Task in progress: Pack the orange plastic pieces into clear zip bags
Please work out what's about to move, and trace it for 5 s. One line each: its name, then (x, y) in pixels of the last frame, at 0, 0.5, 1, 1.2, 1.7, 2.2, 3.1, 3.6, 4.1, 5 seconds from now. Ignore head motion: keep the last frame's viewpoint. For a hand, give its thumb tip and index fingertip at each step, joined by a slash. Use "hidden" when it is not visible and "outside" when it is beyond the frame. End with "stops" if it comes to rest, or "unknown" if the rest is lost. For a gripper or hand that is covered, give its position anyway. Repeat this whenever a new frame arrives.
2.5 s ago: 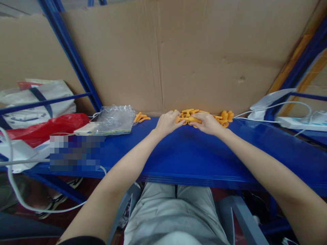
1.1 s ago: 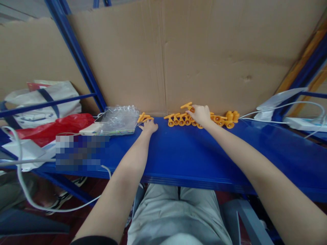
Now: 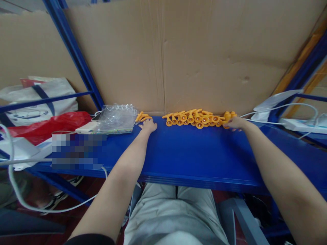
orange T-handle corkscrew: hidden hidden hidden (148, 117) (161, 119) (166, 118) (162, 124) (164, 122) (161, 121) (160, 122)
left hand: (155, 123)/(153, 119) (155, 123)/(153, 119) (152, 122)/(146, 119) (151, 123)/(149, 119) (159, 124)/(161, 126) (164, 125)/(167, 124) (158, 125)/(162, 122) (162, 126)/(167, 123) (158, 123)/(160, 121) (156, 123)/(160, 120)
right hand: (223, 125)/(225, 127) (223, 124)/(224, 124) (224, 122)/(224, 121) (223, 123)/(224, 121) (228, 118)/(227, 122) (229, 121)/(227, 114) (230, 120)/(226, 117) (232, 118)/(230, 118) (234, 118)/(232, 117) (228, 126)/(230, 125)

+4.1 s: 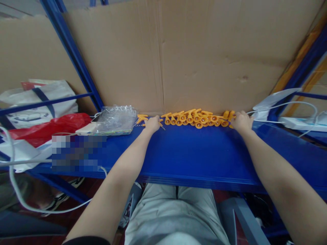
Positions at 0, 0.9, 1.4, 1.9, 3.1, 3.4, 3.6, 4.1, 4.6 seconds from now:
orange T-handle corkscrew: (160, 122) (160, 122) (161, 122) (162, 126) (172, 118) (174, 119) (178, 120) (180, 121) (182, 123)
orange plastic corkscrew sleeve: hidden hidden hidden (224, 114) (192, 122) (193, 121) (194, 121) (197, 119) (197, 120)
left hand: (157, 123)/(160, 121) (155, 124)/(159, 120) (157, 124)/(162, 124) (160, 126)/(163, 126) (167, 122)/(172, 118) (169, 120)/(173, 118) (175, 121)/(178, 118) (182, 123)/(182, 123) (184, 125)/(182, 123)
right hand: (233, 118)/(232, 117) (227, 126)/(230, 125) unknown

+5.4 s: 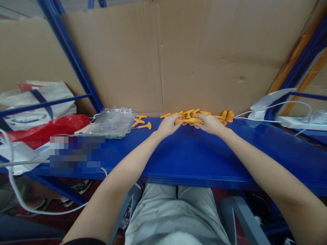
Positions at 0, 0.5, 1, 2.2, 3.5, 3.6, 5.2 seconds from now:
orange T-handle corkscrew: (179, 121) (176, 119) (175, 119) (176, 118) (181, 108) (178, 108) hidden
orange plastic corkscrew sleeve: (195, 120) (192, 117) (192, 118) (192, 118) (186, 111) (182, 110) hidden
orange T-handle corkscrew: (146, 126) (146, 126) (146, 126) (146, 126) hidden hidden (172, 133)
left hand: (180, 122)/(181, 120) (179, 120)/(177, 117) (179, 120)/(177, 117) (180, 119)/(178, 115) (157, 128)/(162, 127) (158, 127)/(162, 126) (168, 136)/(168, 136)
right hand: (194, 123)/(192, 117) (193, 121)/(193, 115) (193, 115)/(192, 118) (193, 120)/(192, 116) (185, 112)/(183, 107) (182, 113)/(180, 108) unknown

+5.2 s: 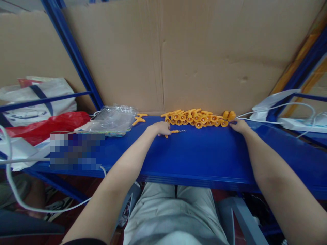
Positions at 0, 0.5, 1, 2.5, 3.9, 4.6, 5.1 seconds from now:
orange T-handle corkscrew: (173, 132) (178, 132) (180, 128) (178, 119) stops
orange plastic corkscrew sleeve: hidden hidden (230, 120) (195, 118) stops
left hand: (168, 135)/(169, 135) (173, 134)/(172, 134) (179, 131)/(180, 130) (178, 120)/(177, 116) stops

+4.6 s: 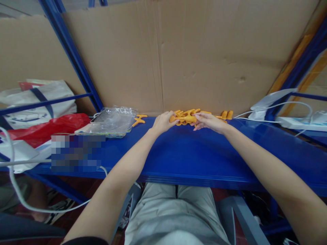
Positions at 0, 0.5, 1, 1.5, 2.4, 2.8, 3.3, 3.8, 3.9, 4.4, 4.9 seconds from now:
orange T-handle corkscrew: (175, 119) (175, 120) (176, 119) (175, 120) (179, 119) (178, 120) (180, 120) (182, 120) (181, 121) (180, 113) (182, 113)
orange plastic corkscrew sleeve: (191, 119) (192, 119) (192, 119) (191, 119) (197, 120) (194, 121) (197, 122) (199, 125) (199, 125) (195, 114) (197, 112)
left hand: (177, 120)/(174, 116) (178, 120)/(176, 117) (179, 120)/(177, 116) (178, 121)/(175, 118) (182, 120)/(179, 116) (183, 122)/(179, 119) (183, 121)/(181, 116) (185, 123)/(183, 117) (185, 123)/(183, 117) (170, 116)/(167, 108) (149, 124)/(142, 119)
right hand: (192, 117)/(192, 117) (195, 110)/(196, 124) (194, 112)/(196, 123) (192, 123)/(196, 119) (192, 122)/(190, 120) (190, 123)/(189, 119) (190, 124)/(192, 126) (192, 122)/(191, 127) (192, 122)/(192, 127) (194, 114)/(194, 114) (195, 111)/(195, 113)

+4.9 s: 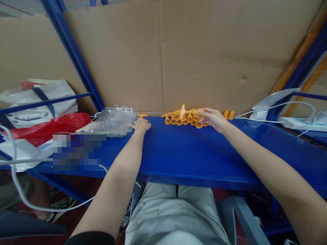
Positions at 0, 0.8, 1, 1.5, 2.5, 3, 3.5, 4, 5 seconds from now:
orange T-handle corkscrew: (183, 112) (177, 104) (170, 104) (167, 111) hidden hidden hidden hidden hidden
orange plastic corkscrew sleeve: (198, 112) (183, 109) (175, 109) hidden hidden hidden hidden hidden hidden
orange T-handle corkscrew: (139, 120) (158, 126) (157, 126) (158, 126) (159, 126) (159, 126) (160, 126) (160, 127) (166, 132)
orange plastic corkscrew sleeve: hidden hidden hidden hidden hidden hidden (229, 120) (233, 123) (236, 123)
left hand: (149, 123)/(143, 119) (158, 125)/(158, 125) (159, 125)/(158, 125) (159, 125)/(158, 124) (159, 125)/(157, 125) (160, 125)/(158, 125) (160, 125)/(158, 125) (161, 125)/(159, 126) (162, 131)/(169, 128)
right hand: (197, 110)/(196, 113) (180, 111)/(179, 106) (173, 112)/(172, 108) (170, 116)/(168, 114) (225, 115)/(225, 111) (226, 115)/(225, 116) (231, 112)/(231, 114) (234, 115)/(237, 116) (232, 125)/(237, 125)

